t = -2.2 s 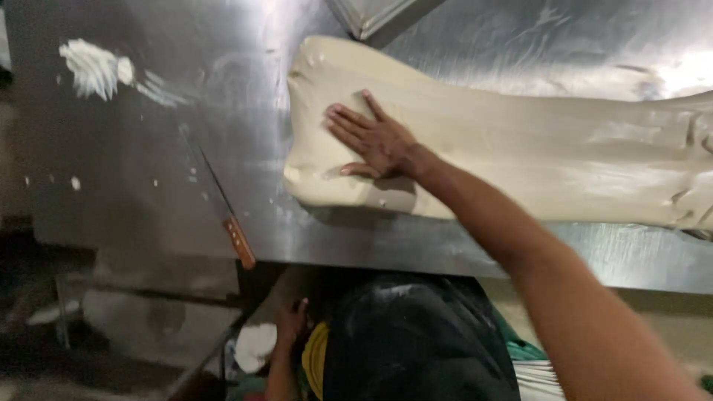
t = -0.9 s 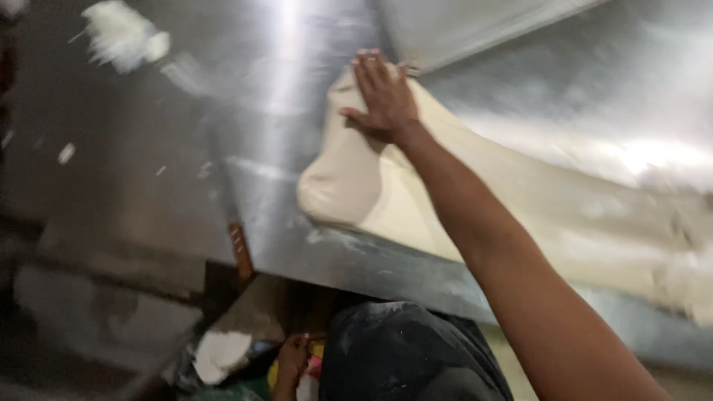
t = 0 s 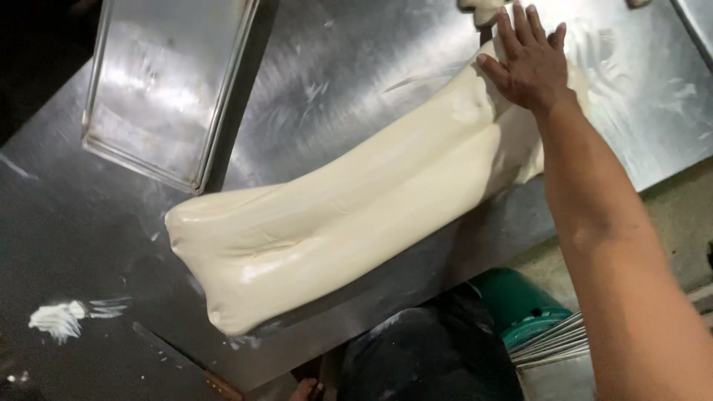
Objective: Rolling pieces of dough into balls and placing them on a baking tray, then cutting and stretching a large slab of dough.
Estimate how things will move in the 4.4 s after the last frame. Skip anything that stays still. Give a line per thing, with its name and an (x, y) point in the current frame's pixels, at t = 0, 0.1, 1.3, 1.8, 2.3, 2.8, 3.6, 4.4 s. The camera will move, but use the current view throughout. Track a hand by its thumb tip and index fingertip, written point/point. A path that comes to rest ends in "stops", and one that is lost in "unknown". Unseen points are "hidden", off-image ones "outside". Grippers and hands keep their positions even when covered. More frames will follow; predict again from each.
large dough slab: (373, 195) (373, 195) (378, 209) (398, 212) (315, 238) (304, 249) (249, 252) (187, 277)
right hand: (481, 58)/(501, 11) (492, 65)/(519, 20) (467, 215)/(481, 187) (478, 181)/(509, 153) (433, 232)/(472, 192) (369, 271)/(399, 229) (322, 284)/(349, 243) (231, 319)/(258, 262)

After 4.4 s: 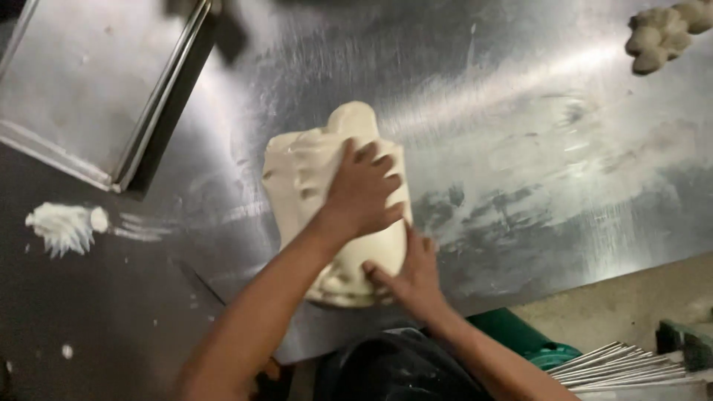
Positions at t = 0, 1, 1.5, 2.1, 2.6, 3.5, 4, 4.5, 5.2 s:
large dough slab: (334, 212) (293, 222) (344, 211) stops
large cluster of dough balls: (662, 33) (662, 33) (662, 33) (662, 33) (641, 39) (431, 37) (358, 41) stops
small cluster of dough pieces: outside outside outside outside outside outside outside outside (448, 12)
single small dough piece: outside outside outside outside (709, 0) hidden hidden hidden hidden
left hand: (401, 208)/(394, 185) (249, 244)/(241, 227) (487, 240)/(478, 221) (605, 139)/(588, 119) (683, 43)/(632, 10) (475, 35)/(434, 8) (514, 248)/(496, 248) (611, 244)/(586, 237) (373, 311)/(361, 312)
right hand: (366, 269)/(402, 219) (597, 158)/(638, 132) outside outside (691, 9)/(679, 8) outside outside outside (382, 83)/(368, 56)

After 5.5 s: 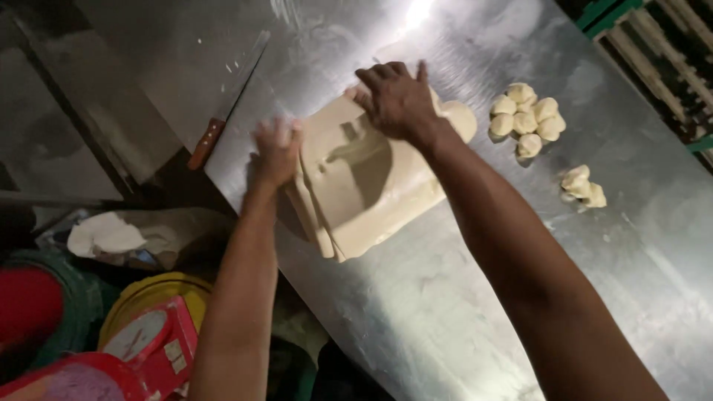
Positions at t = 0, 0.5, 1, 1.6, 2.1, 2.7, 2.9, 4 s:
large dough slab: (373, 173) (368, 171) (388, 194) (406, 229) (432, 274) (448, 302) (457, 309) (457, 309)
left hand: (300, 130)/(281, 119) (328, 144)/(324, 136) (429, 317)/(409, 284) (465, 365)/(439, 318) outside outside outside outside
right hand: (354, 95)/(365, 69) (373, 103)/(382, 95) (481, 267)/(487, 242) (487, 291)/(496, 280) outside outside outside outside

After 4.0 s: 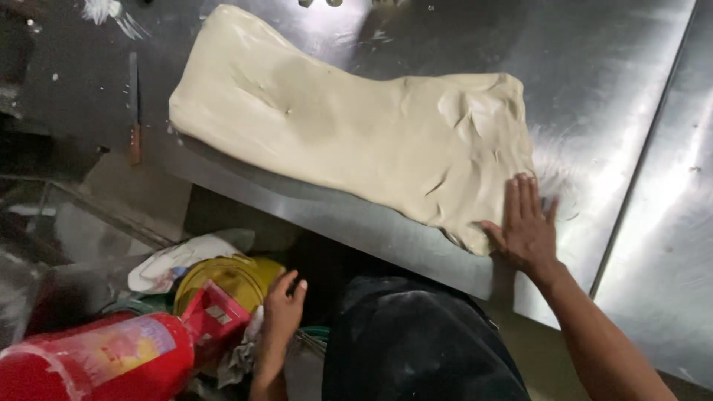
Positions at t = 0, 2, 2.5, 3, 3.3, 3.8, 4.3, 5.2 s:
long knife with wooden handle: (135, 111) hidden (403, 180) (616, 231) (582, 246) (511, 224) (502, 185) (462, 270)
right hand: (488, 215)/(520, 176) (616, 304)/(651, 295) (654, 269)/outside outside outside outside (508, 186)/(515, 167) (510, 173)/(520, 147)

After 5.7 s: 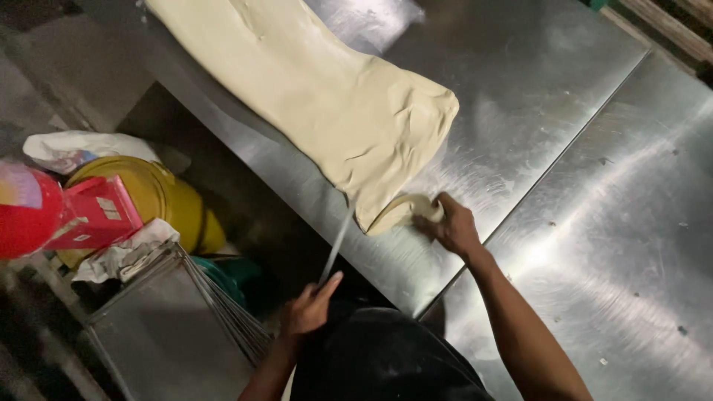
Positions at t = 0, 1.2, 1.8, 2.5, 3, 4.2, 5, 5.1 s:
long knife with wooden handle: (334, 254) (399, 154) (436, 119) (318, 260) (399, 181) (394, 138) (357, 178) (340, 197)
short tapered dough offcut: (403, 209) (312, 107) stops
long curved dough strip: hidden hidden hidden (402, 175) (465, 279) (530, 217) stops
left hand: (326, 300)/(337, 281) (377, 198)/(393, 151) (417, 152)/(433, 112) (276, 323)/(298, 290) (375, 232)/(377, 201) (371, 174)/(389, 129) (323, 209)/(345, 174) (308, 226)/(329, 191)
right hand: (417, 224)/(434, 211) (457, 136)/(463, 127) (447, 124)/(450, 115) (456, 127)/(463, 123) (539, 312)/(550, 308) (432, 106)/(443, 87) (434, 124)/(442, 110) (436, 121)/(444, 107)

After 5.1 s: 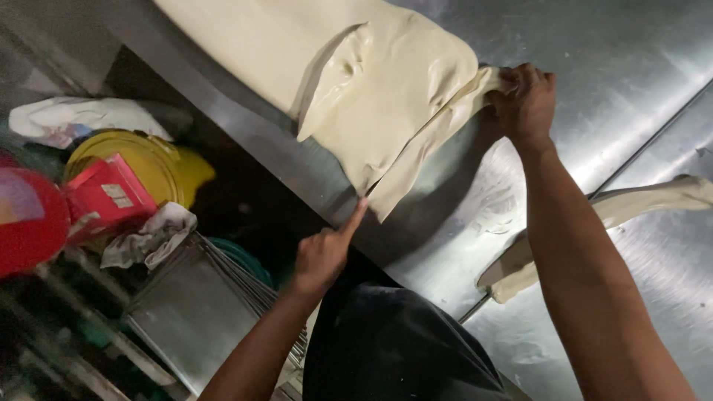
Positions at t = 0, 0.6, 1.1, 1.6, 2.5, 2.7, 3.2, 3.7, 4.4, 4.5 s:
long knife with wooden handle: (370, 192) (330, 199) (461, 49) (327, 194) (273, 92) stops
long curved dough strip: (607, 209) (607, 209) (607, 209) (607, 209) (607, 209) (607, 209) (607, 209) (600, 241) (597, 247) (597, 247)
long dough strip: (429, 139) (416, 159) (419, 165) (418, 164) (400, 325) (470, 350) (611, 400) outside (574, 371) (567, 375)
straight thick dough strip: hidden hidden hidden (401, 135) (432, 150) stops
left hand: (337, 236)/(360, 201) (303, 250)/(317, 212) (424, 102)/(448, 53) (298, 235)/(313, 200) (367, 228)/(371, 219) (407, 293)/(405, 265) (528, 379)/(559, 354) (507, 266)/(507, 247) (460, 308)/(464, 297) (455, 311)/(462, 295)
right hand: (491, 96)/(503, 77) (446, 79)/(470, 52) (457, 86)/(474, 69) (459, 75)/(488, 37) (476, 391)/(497, 385) outside outside (535, 378)/(567, 353) (546, 371)/(558, 355) (542, 367)/(554, 349)

